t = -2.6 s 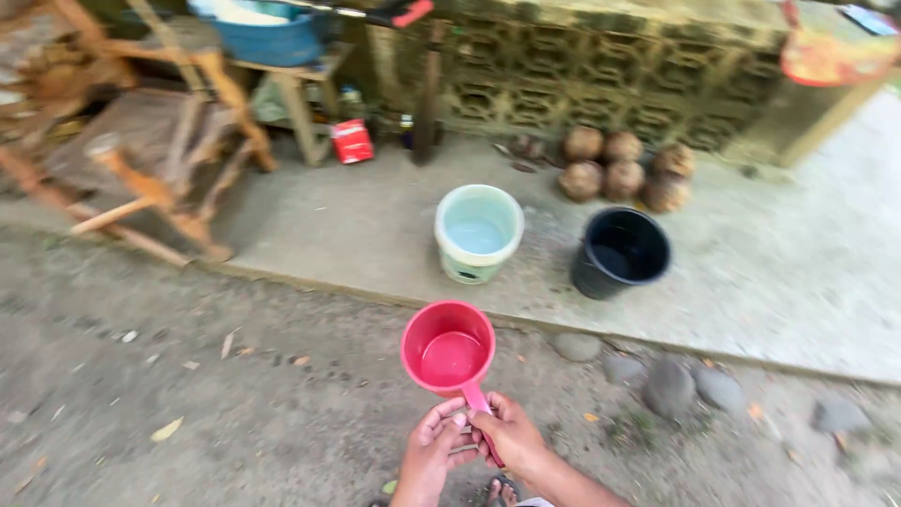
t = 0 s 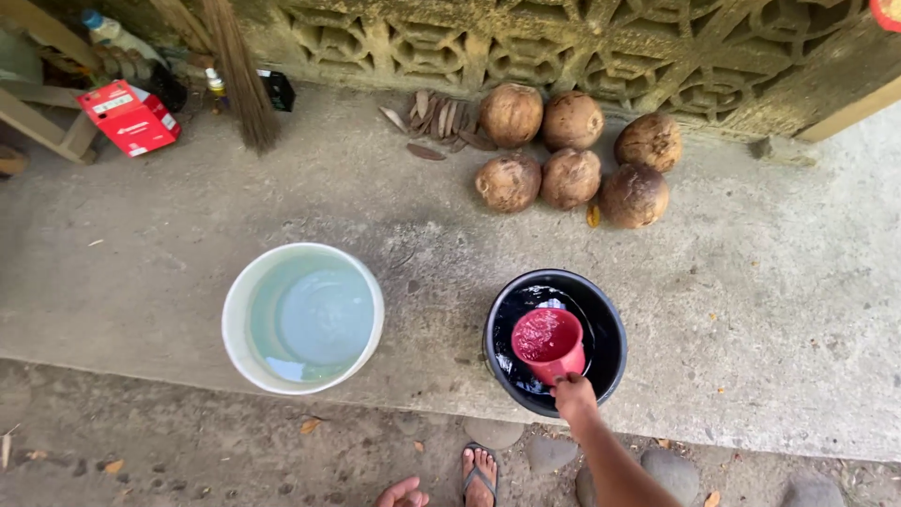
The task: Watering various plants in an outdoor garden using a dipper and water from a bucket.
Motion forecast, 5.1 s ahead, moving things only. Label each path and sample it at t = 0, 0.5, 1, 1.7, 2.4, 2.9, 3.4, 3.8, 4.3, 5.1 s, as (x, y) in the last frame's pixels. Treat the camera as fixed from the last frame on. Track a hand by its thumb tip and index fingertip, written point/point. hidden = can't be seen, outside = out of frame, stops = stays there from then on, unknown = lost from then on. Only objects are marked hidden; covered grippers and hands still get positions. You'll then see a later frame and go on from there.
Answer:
pink plastic water dipper: (549, 342) (537, 360) (341, 419) outside outside hidden hidden hidden hidden hidden
right hand: (556, 375)/(555, 378) (567, 409)/(570, 420) (393, 439)/(397, 428) outside outside outside unknown

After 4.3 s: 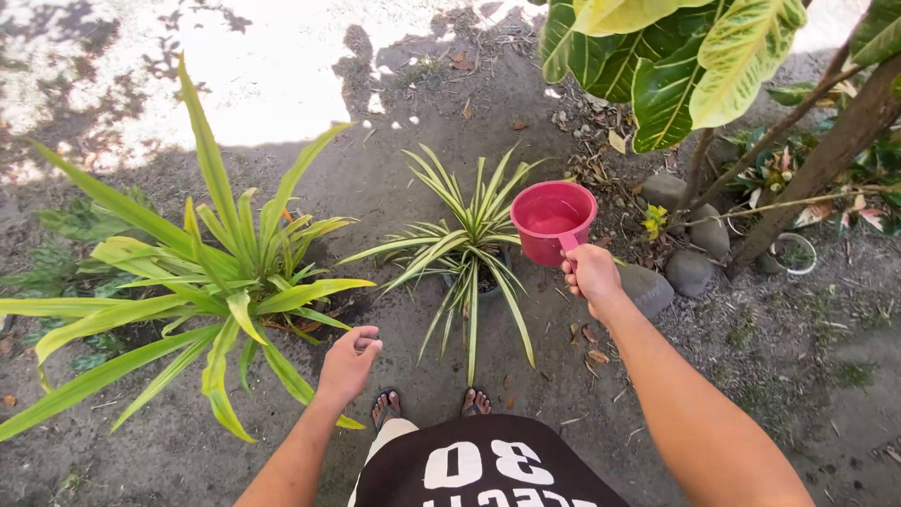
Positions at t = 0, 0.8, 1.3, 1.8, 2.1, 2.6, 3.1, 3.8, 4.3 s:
pink plastic water dipper: (553, 223) (560, 225) (552, 218) (558, 216) (561, 212) (563, 207) (564, 207) (564, 203) (564, 198)
left hand: (378, 346)/(373, 332) (303, 329)/(300, 318) (317, 323)/(316, 313) (324, 330)/(322, 320) (326, 331)/(325, 322) (342, 343)/(341, 332) (345, 338)/(344, 326) (359, 333)/(359, 323) (363, 338)/(363, 327)
right hand: (572, 251)/(564, 257) (578, 254)/(571, 258) (572, 246)/(565, 251) (570, 240)/(568, 250) (570, 237)/(568, 247) (575, 233)/(573, 242) (579, 234)/(577, 245) (577, 231)/(575, 239) (575, 227)/(573, 231)

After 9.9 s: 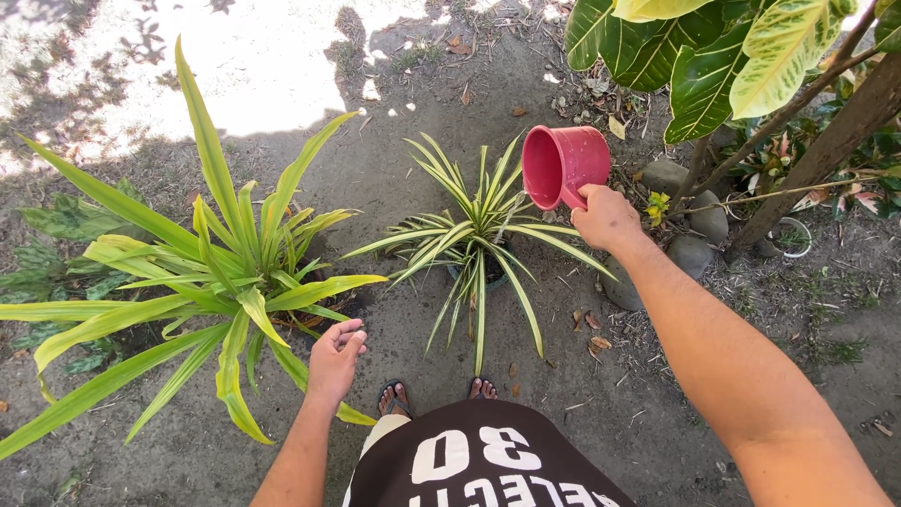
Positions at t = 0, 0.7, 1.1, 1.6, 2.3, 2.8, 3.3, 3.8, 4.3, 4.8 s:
pink plastic water dipper: (566, 166) (567, 157) (567, 145) (570, 184) (471, 245) (292, 358) outside outside outside outside
left hand: (363, 335)/(362, 324) (365, 336)/(364, 325) (367, 336)/(365, 324) (364, 341)/(362, 329) (354, 407)/(349, 393) outside outside outside outside outside
right hand: (578, 212)/(578, 202) (580, 208)/(582, 196) (584, 210)/(587, 202) (589, 207)/(583, 219) (512, 287)/(507, 298) (355, 410)/(359, 403) outside outside outside outside

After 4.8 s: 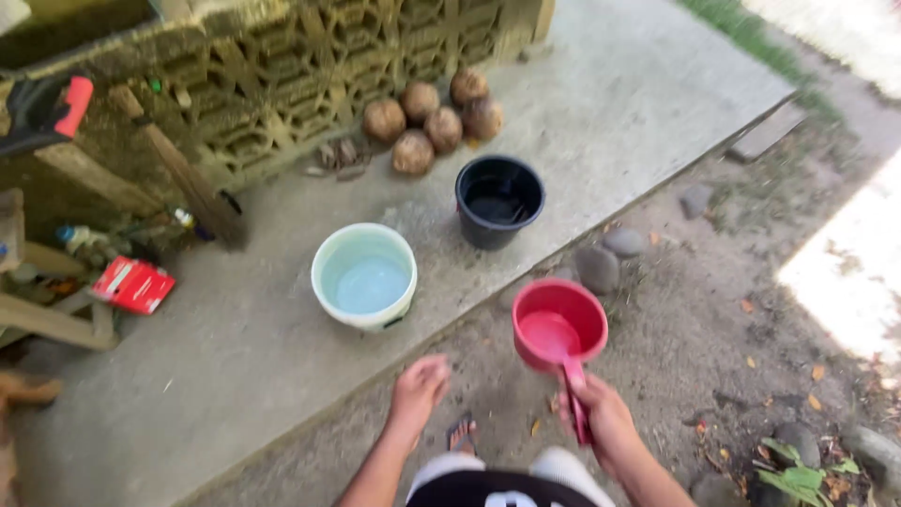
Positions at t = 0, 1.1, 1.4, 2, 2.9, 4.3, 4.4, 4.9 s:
pink plastic water dipper: (559, 327) (485, 173) (494, 184) (481, 175) (440, 221) outside outside outside
left hand: (440, 370)/(443, 360) (483, 197)/(489, 199) (485, 200)/(491, 206) (489, 195)/(490, 196) (475, 222)/(475, 224) outside outside outside
right hand: (577, 380)/(562, 382) (487, 196)/(491, 198) (490, 208)/(494, 212) (493, 193)/(489, 199) (483, 231)/(480, 234) outside outside outside

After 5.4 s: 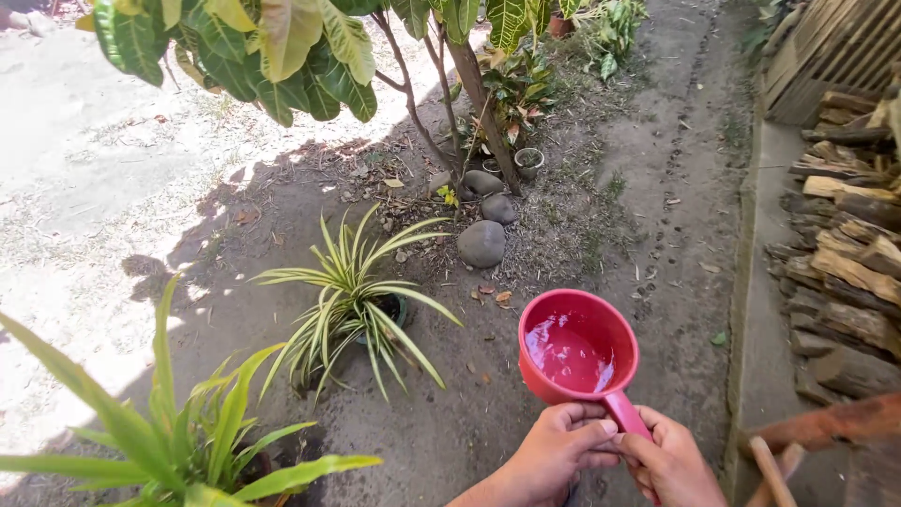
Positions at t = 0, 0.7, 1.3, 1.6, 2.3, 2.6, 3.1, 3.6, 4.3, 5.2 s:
pink plastic water dipper: (577, 349) (579, 143) (554, 54) (558, 26) outside outside outside outside outside (480, 8)
left hand: (608, 421)/(619, 414) (603, 166)/(613, 171) (572, 62)/(580, 69) (579, 31)/(586, 39) outside outside outside outside (552, 96)/(548, 104) (558, 105)/(556, 113)
right hand: (617, 430)/(613, 423) (611, 187)/(607, 188) (581, 86)/(578, 91) (588, 53)/(584, 58) outside/(588, 6) outside outside outside outside (495, 5)/(498, 10)

